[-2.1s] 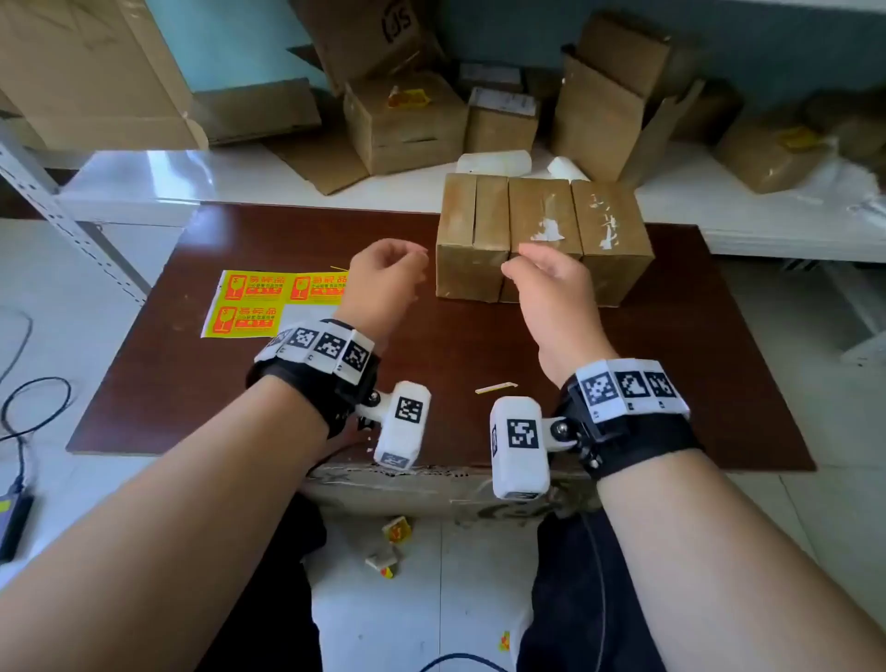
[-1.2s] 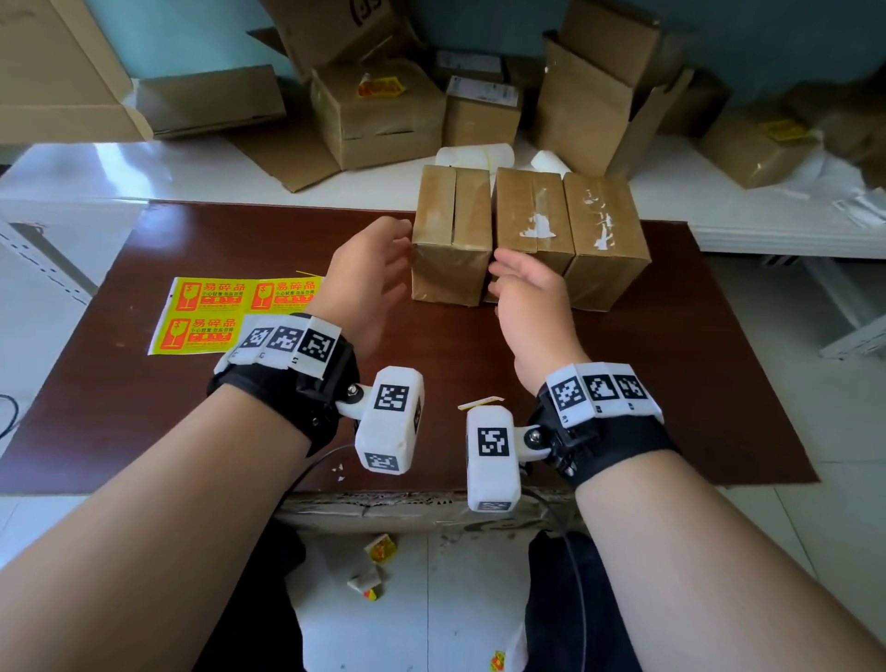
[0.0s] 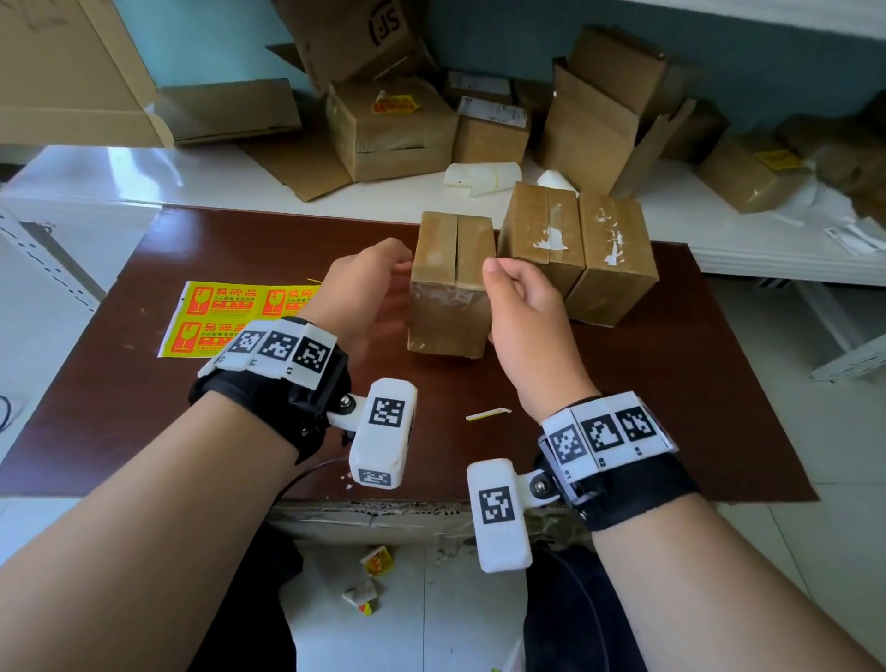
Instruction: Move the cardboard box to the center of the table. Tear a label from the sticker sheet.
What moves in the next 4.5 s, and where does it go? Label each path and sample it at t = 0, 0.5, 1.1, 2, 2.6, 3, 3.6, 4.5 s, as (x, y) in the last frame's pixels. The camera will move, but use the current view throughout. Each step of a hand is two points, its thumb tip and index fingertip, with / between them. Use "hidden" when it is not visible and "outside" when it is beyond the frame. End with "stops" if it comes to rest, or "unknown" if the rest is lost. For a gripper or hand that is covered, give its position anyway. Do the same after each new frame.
small taped cardboard box: (451, 284) (455, 304) (445, 308) stops
yellow sticker sheet: (238, 316) (238, 316) (238, 316) (330, 340) (324, 335) (321, 325) (347, 250) (518, 247)
yellow fragile label: (198, 338) (198, 338) hidden hidden hidden hidden hidden (464, 270)
left hand: (408, 258)/(418, 271) (413, 275)/(421, 290) (353, 251)/(361, 265) (345, 295)/(339, 312) (341, 301)/(336, 328) (316, 289)/(316, 305) (297, 227)/(304, 241) (448, 280)/(444, 266)
right hand: (496, 255)/(488, 258) (491, 298)/(491, 274) (382, 266)/(411, 240) (360, 337)/(362, 342) (339, 320)/(344, 322) (347, 322)/(346, 319) (378, 273)/(367, 248) (572, 257)/(602, 269)

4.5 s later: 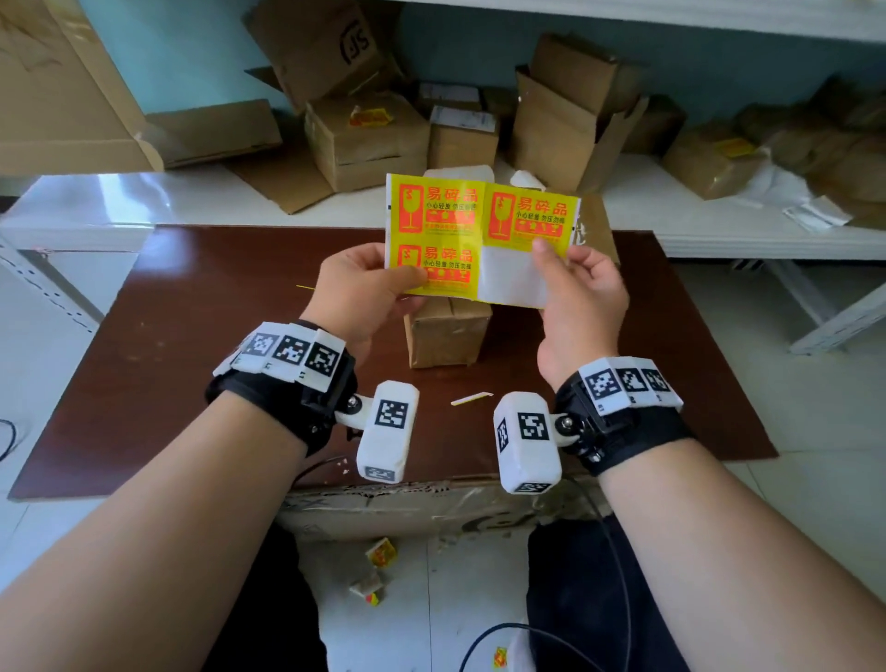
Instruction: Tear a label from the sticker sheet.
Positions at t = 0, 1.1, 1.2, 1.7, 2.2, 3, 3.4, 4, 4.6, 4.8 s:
yellow sticker sheet: (480, 240) (503, 218) (498, 218) (495, 214) (464, 231) (490, 241) (482, 214) (505, 224) (530, 229) (531, 220)
yellow fragile label: (435, 265) (461, 246) (458, 245) (456, 241) (423, 256) (446, 264) (435, 240) (472, 235) (483, 240) (479, 234)
left hand: (423, 275)/(419, 263) (438, 255)/(444, 249) (434, 251)/(443, 245) (431, 244)/(444, 243) (398, 256)/(409, 261) (419, 258)/(422, 257) (411, 237)/(411, 235) (476, 258)/(474, 258) (480, 261)/(485, 259) (473, 259)/(477, 258)
right hand: (533, 247)/(560, 256) (497, 259)/(501, 266) (496, 260)/(499, 268) (486, 248)/(497, 273) (458, 281)/(468, 288) (493, 288)/(498, 284) (479, 275)/(484, 266) (493, 263)/(496, 253) stops

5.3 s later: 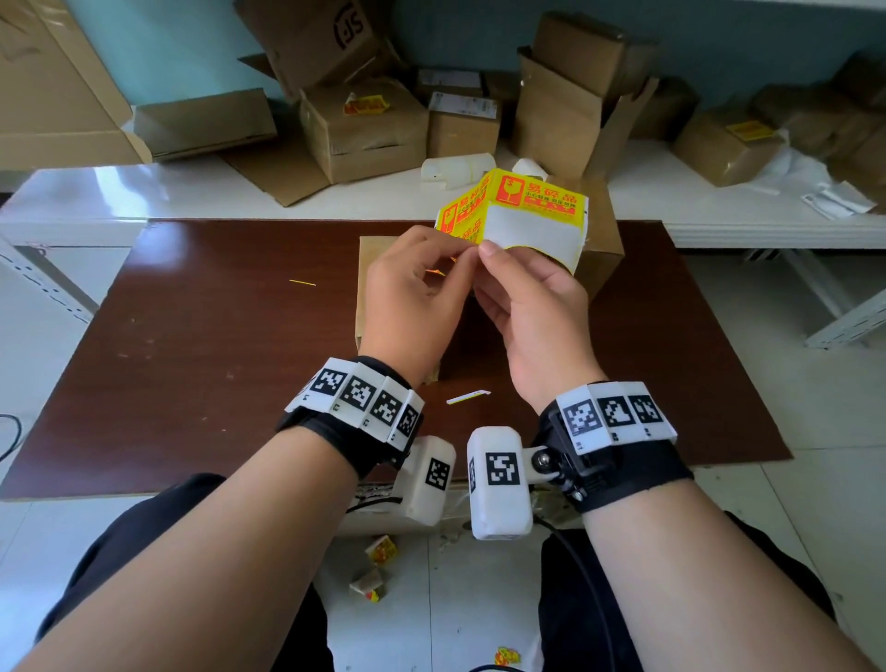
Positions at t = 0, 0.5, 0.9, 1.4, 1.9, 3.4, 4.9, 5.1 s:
yellow sticker sheet: (512, 218) (507, 203) (497, 215) (491, 216) (505, 224) (509, 249) (467, 315) (457, 320)
yellow fragile label: (467, 229) (464, 230) (464, 249) (464, 249) (464, 242) (443, 246) (423, 232) (453, 227)
left hand: (469, 252)/(474, 256) (463, 246)/(465, 254) (452, 239)/(459, 245) (448, 237)/(455, 245) (437, 231)/(448, 244) (404, 229)/(420, 243) (394, 221)/(408, 232) (425, 230)/(436, 243)
right hand: (483, 256)/(484, 257) (496, 254)/(491, 255) (503, 255)/(499, 248) (513, 255)/(512, 247) (530, 252)/(523, 243) (516, 274)/(522, 263) (505, 266)/(500, 265) (481, 245)/(468, 238)

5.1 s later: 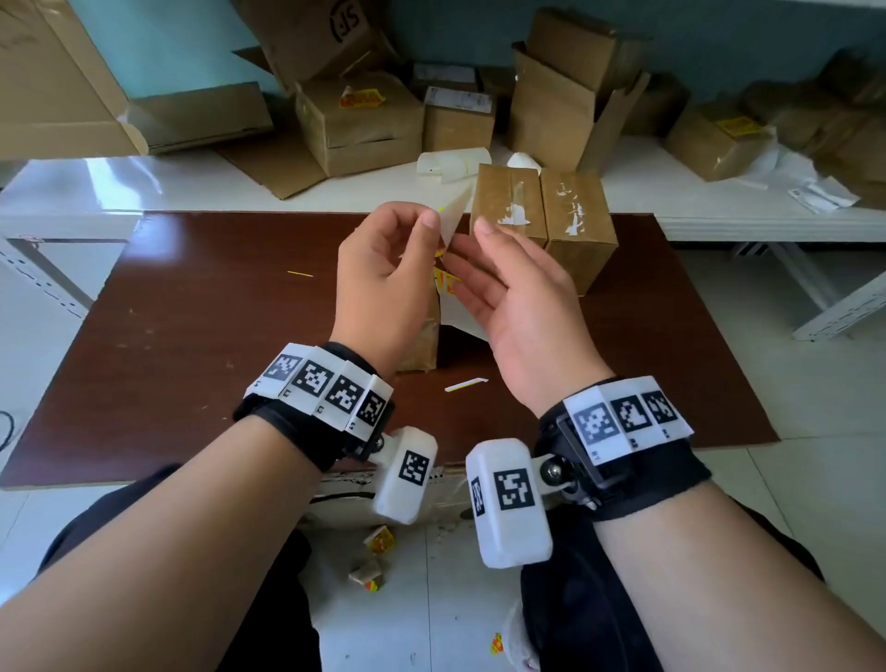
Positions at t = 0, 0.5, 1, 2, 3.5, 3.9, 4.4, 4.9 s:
yellow sticker sheet: (457, 305) hidden (584, 286) (604, 312) hidden (574, 329) (538, 353) (552, 365)
yellow fragile label: (453, 213) (494, 233) (528, 238) (542, 253) (577, 232) (567, 244) (543, 288) (544, 299)
left hand: (425, 217)/(436, 229) (495, 279)/(469, 247) (492, 269)/(468, 242) (488, 276)/(484, 258) (512, 293)/(509, 286) (499, 297)/(515, 294) (504, 309)/(509, 300) (489, 314)/(516, 315)
right hand: (480, 231)/(468, 225) (505, 251)/(499, 239) (539, 257)/(541, 243) (542, 253)/(551, 256) (571, 234)/(575, 239) (562, 246)/(565, 250) (533, 284)/(534, 294) (537, 294)/(543, 306)

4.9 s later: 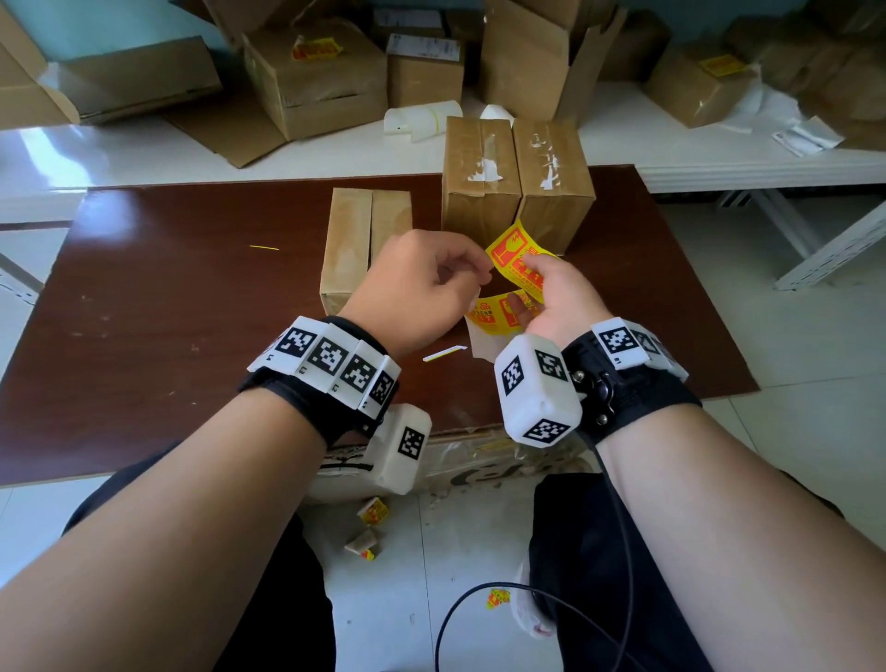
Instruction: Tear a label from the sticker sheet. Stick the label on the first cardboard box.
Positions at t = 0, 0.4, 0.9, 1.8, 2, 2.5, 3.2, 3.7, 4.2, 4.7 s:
small taped cardboard box: (360, 247) (343, 242) (365, 266) (451, 306) (452, 316) stops
yellow sticker sheet: (500, 321) (521, 356) stops
yellow fragile label: (521, 259) (528, 255) (499, 224) (533, 204) (529, 204) (485, 210) (484, 201) (472, 206) (465, 216) (463, 218)
left hand: (460, 277)/(489, 277) (448, 236)/(468, 233) (398, 251)/(347, 217) (468, 278)/(398, 237) (430, 204)/(407, 197) (441, 210)/(432, 210) (430, 207)/(434, 208) (414, 196)/(423, 219) (411, 204)/(420, 227) (407, 202)/(418, 224)
right hand: (512, 255)/(519, 267) (528, 253)/(533, 264) (496, 230)/(492, 229) (533, 222)/(532, 211) (534, 216)/(534, 212) (504, 211)/(497, 202) (530, 208)/(534, 185) (528, 201)/(526, 207) (523, 207)/(516, 214) (512, 216)/(509, 214)

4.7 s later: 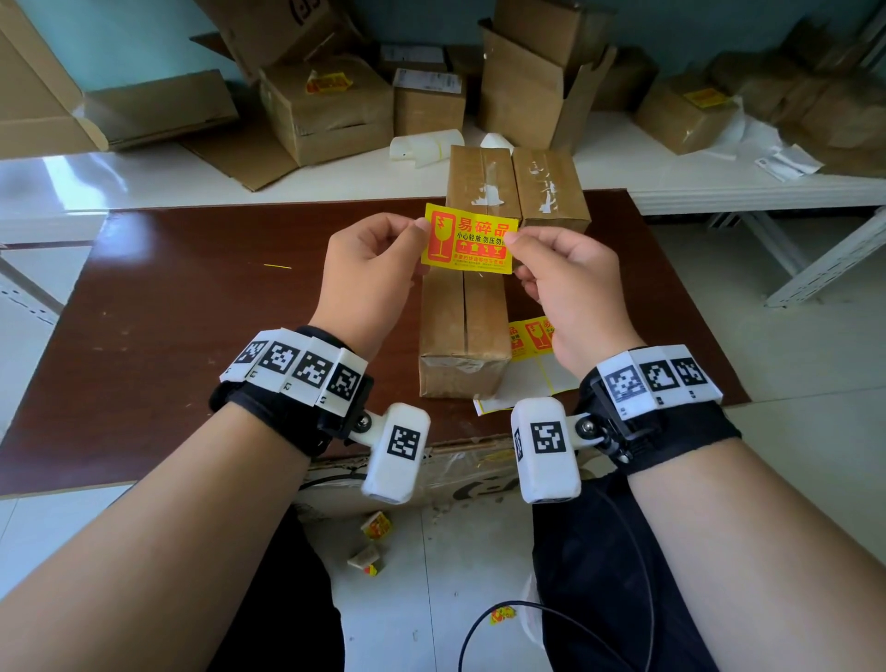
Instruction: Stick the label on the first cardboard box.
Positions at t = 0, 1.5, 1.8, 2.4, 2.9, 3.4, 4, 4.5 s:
yellow fragile label: (469, 240) (471, 248) (468, 254) (456, 258) (456, 262) (457, 265) stops
left hand: (418, 225)/(428, 245) (427, 238)/(423, 270) (431, 236)/(426, 264) (420, 241)/(417, 266) (417, 246)/(411, 270) (419, 252)/(414, 275) (422, 257)/(415, 276) (424, 260)/(419, 280)
right hand: (514, 237)/(512, 236) (512, 238)/(509, 242) (504, 247)/(505, 250) (485, 246)/(486, 254) (488, 252)/(490, 258) (487, 255)/(490, 260) (488, 258)/(493, 261) (487, 264)/(493, 266)

